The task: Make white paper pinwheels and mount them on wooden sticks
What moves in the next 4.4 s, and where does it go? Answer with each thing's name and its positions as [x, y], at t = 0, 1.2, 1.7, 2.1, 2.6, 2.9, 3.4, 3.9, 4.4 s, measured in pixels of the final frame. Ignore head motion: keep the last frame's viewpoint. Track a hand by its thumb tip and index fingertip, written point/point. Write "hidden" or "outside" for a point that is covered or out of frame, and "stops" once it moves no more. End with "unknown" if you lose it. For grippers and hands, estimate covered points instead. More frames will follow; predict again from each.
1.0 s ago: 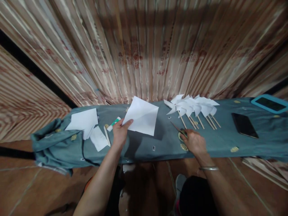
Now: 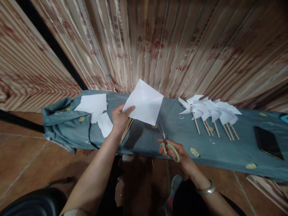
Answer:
white creased paper square: [144, 103] [154, 108] [153, 108] [156, 110] [158, 112] [158, 113] [160, 114] [161, 115] [161, 116]
left hand: [136, 107]/[133, 104] [144, 112]/[141, 109] [144, 111]/[141, 109] [146, 113]/[144, 110] [148, 115]/[146, 113] [148, 115]/[146, 114] [149, 116]/[147, 114] stops
right hand: [167, 150]/[158, 142] [163, 149]/[158, 142] [162, 148]/[157, 142] [162, 148]/[157, 141] [162, 148]/[158, 141] stops

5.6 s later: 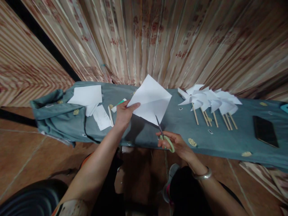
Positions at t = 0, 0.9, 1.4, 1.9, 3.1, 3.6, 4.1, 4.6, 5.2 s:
white creased paper square: [150, 100] [159, 123] [163, 109] [152, 109] [145, 101] [144, 101] [144, 100] [145, 101] [146, 103]
scissors with light green handles: [163, 136] [181, 121] [181, 115] [169, 118] [154, 137] [153, 137] [153, 136] stops
left hand: [141, 104]/[139, 102] [151, 115]/[149, 109] [167, 128]/[164, 119] [156, 119]/[149, 110] [147, 111]/[144, 108] [146, 111]/[143, 109] [146, 111]/[142, 107] [146, 110]/[143, 107] [146, 113]/[143, 106]
right hand: [160, 142]/[156, 136] [172, 127]/[174, 119] [171, 118]/[174, 113] [160, 121]/[163, 116] [148, 142]/[148, 140] stops

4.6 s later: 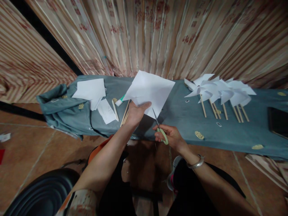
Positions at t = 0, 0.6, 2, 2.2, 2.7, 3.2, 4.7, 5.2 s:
white creased paper square: [149, 93] [151, 95] [155, 98] [156, 98] [157, 99] stops
left hand: [151, 102]/[148, 99] [151, 105]/[148, 98] [155, 108]/[152, 105] [157, 109]/[153, 106] [157, 110]/[154, 106] stops

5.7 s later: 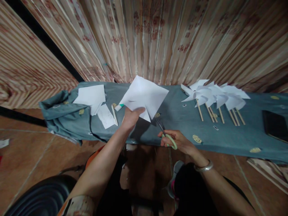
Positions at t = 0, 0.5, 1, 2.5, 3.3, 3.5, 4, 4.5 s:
white creased paper square: [144, 97] [161, 114] [167, 120] [150, 98] [152, 100] stops
scissors with light green handles: [165, 134] [196, 113] [188, 115] [167, 131] stops
left hand: [145, 108]/[142, 100] [157, 122]/[154, 117] [161, 125]/[160, 123] [142, 99]/[143, 98] [144, 100]/[144, 96] stops
right hand: [160, 140]/[158, 139] [194, 113]/[186, 113] [179, 120]/[180, 116] [165, 134]/[159, 135] [166, 133]/[159, 134] [165, 133]/[159, 134] [165, 134]/[159, 135] [163, 135]/[160, 134]

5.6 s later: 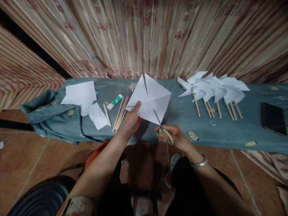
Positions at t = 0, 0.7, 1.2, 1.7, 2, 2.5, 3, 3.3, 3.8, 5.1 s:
white creased paper square: [150, 100] [151, 101] [152, 102] [152, 102] [152, 102] [152, 102] [149, 102] [140, 98] [158, 120] [150, 104]
scissors with light green handles: [162, 129] [162, 129] [162, 128] [163, 128] [162, 128] [163, 128] [160, 130] [166, 130] [188, 107] [171, 108]
left hand: [140, 101]/[140, 97] [142, 103]/[142, 97] [143, 104]/[144, 99] [144, 104]/[145, 100] [144, 104]/[144, 100] [144, 105]/[145, 101] [140, 103]/[141, 98] [131, 99]/[132, 96] [152, 114]/[150, 112] [150, 111]/[146, 103]
right hand: [157, 135]/[155, 133] [156, 134]/[154, 133] [156, 135]/[156, 133] [156, 134]/[156, 133] [155, 133]/[155, 133] [155, 133]/[156, 134] [154, 135]/[153, 133] [165, 136]/[159, 136] [177, 113]/[178, 109] [163, 109]/[162, 110]

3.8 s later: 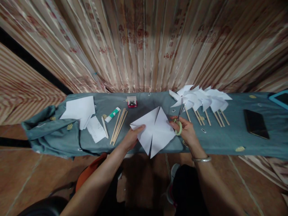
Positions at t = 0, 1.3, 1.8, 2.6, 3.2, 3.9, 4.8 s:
white creased paper square: [153, 131] [145, 116] [131, 110] [137, 112] stops
scissors with light green handles: [179, 118] [164, 120] [157, 139] stops
left hand: [147, 126]/[146, 124] [145, 123]/[142, 115] [133, 117]/[128, 112] [138, 119]/[134, 113] stops
right hand: [169, 124]/[170, 120] [156, 121]/[156, 121] [152, 146]/[150, 143] stops

